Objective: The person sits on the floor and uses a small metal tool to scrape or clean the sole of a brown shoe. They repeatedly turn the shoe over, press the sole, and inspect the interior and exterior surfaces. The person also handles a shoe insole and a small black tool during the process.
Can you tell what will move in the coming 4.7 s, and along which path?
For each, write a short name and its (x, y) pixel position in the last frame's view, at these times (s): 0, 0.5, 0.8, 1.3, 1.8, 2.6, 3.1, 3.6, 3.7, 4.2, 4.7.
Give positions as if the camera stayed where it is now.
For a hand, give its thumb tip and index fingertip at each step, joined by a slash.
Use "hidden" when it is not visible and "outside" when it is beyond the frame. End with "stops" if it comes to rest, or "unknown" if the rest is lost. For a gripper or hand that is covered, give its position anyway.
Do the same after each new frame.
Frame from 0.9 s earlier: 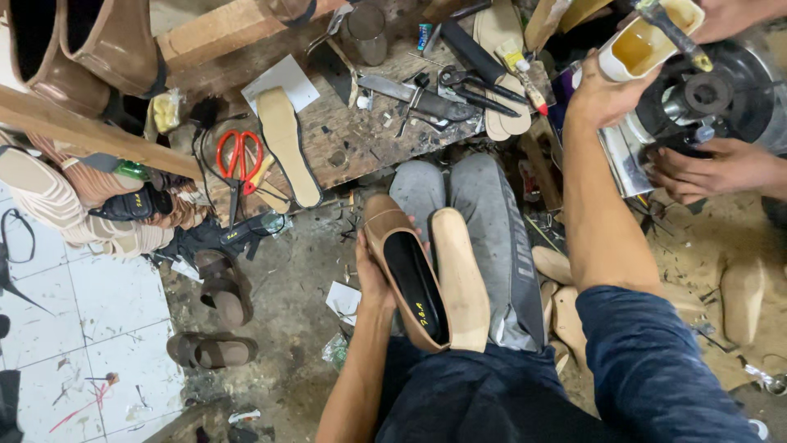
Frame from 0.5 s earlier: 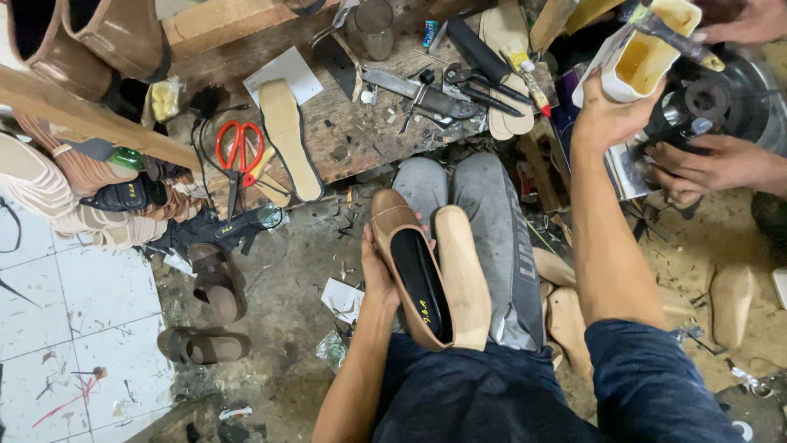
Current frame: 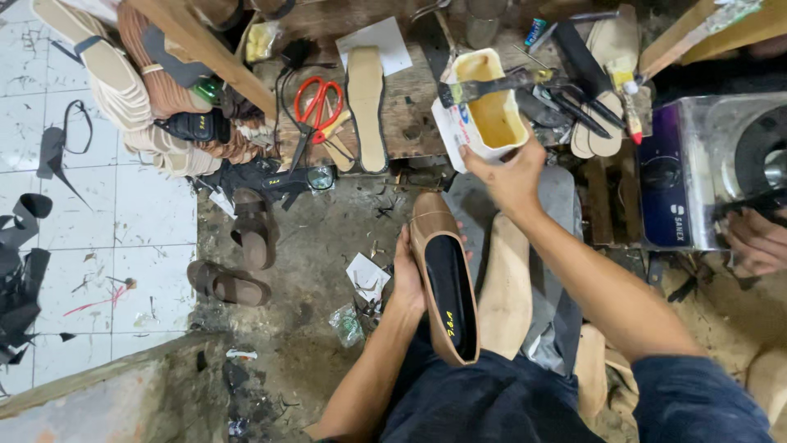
brown flat shoe: (444, 278) (427, 280) (431, 274) (456, 276) stops
white glue container with brush: (487, 105) (405, 78) stops
small black bottle: (756, 204) (756, 204) (756, 204) (763, 207) (613, 189) (540, 173) (533, 174) (538, 194) (532, 192) (528, 197) (518, 152)
small black bottle cap: (521, 75) (521, 75) (521, 75) (521, 75) (523, 74) (513, 138) (517, 147) (520, 160) (522, 163) (513, 161) (510, 139)
left hand: (404, 225)/(448, 218) (384, 229)/(428, 222) (389, 220)/(441, 220) (446, 221)/(456, 208) (529, 83)/(534, 63) (517, 150)/(518, 129) (520, 166)/(522, 145) (524, 174)/(527, 152) (529, 174)/(531, 156) (522, 169)/(528, 155) (507, 160)/(502, 121)
right hand: (465, 150)/(492, 115) (389, 119)/(431, 69) (566, 181)/(622, 159) (739, 196)/outside (602, 194)/(622, 185) (540, 192)/(557, 165) (542, 199)/(547, 179) (529, 210)/(545, 186) (531, 210)/(537, 186) (527, 208)/(528, 188) (516, 172)/(518, 152)

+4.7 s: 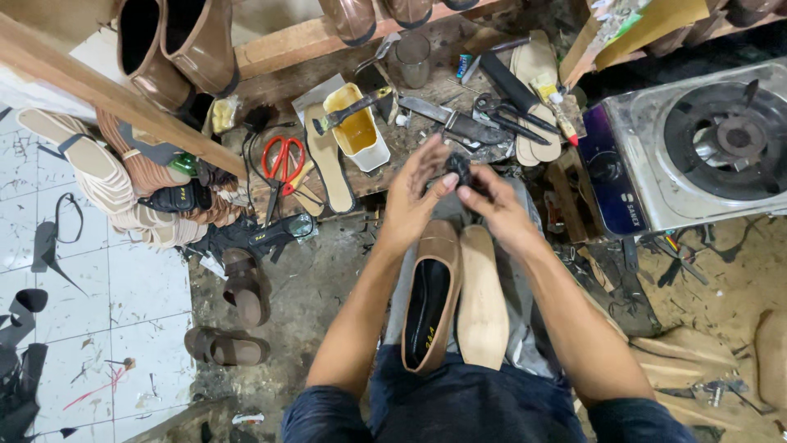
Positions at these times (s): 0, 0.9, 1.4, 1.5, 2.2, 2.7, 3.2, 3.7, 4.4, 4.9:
brown flat shoe: (432, 295) (432, 295) (432, 295) (432, 295) (432, 295) (434, 301) (449, 257) (447, 248) (459, 204) (450, 205)
white glue container with brush: (355, 127) (352, 123) (325, 106) (307, 101) (269, 96) stops
small black bottle: (461, 171) (440, 75) stops
left hand: (447, 180)/(437, 147) (385, 162)/(357, 137) (342, 142)/(328, 136) (323, 124)/(307, 118) (323, 150)/(304, 129) (432, 282)/(415, 246) (396, 222)/(408, 193) (387, 161)/(458, 153) (465, 227)/(463, 211) (462, 216)/(460, 209)
right hand: (461, 190)/(461, 171) (453, 115)/(470, 80) (525, 219)/(532, 204) (535, 231)/(539, 218) (500, 264)/(514, 232) (474, 281)/(495, 243) (454, 328)/(475, 259) (492, 327)/(480, 262) (490, 297)/(495, 254) (493, 298)/(491, 256)

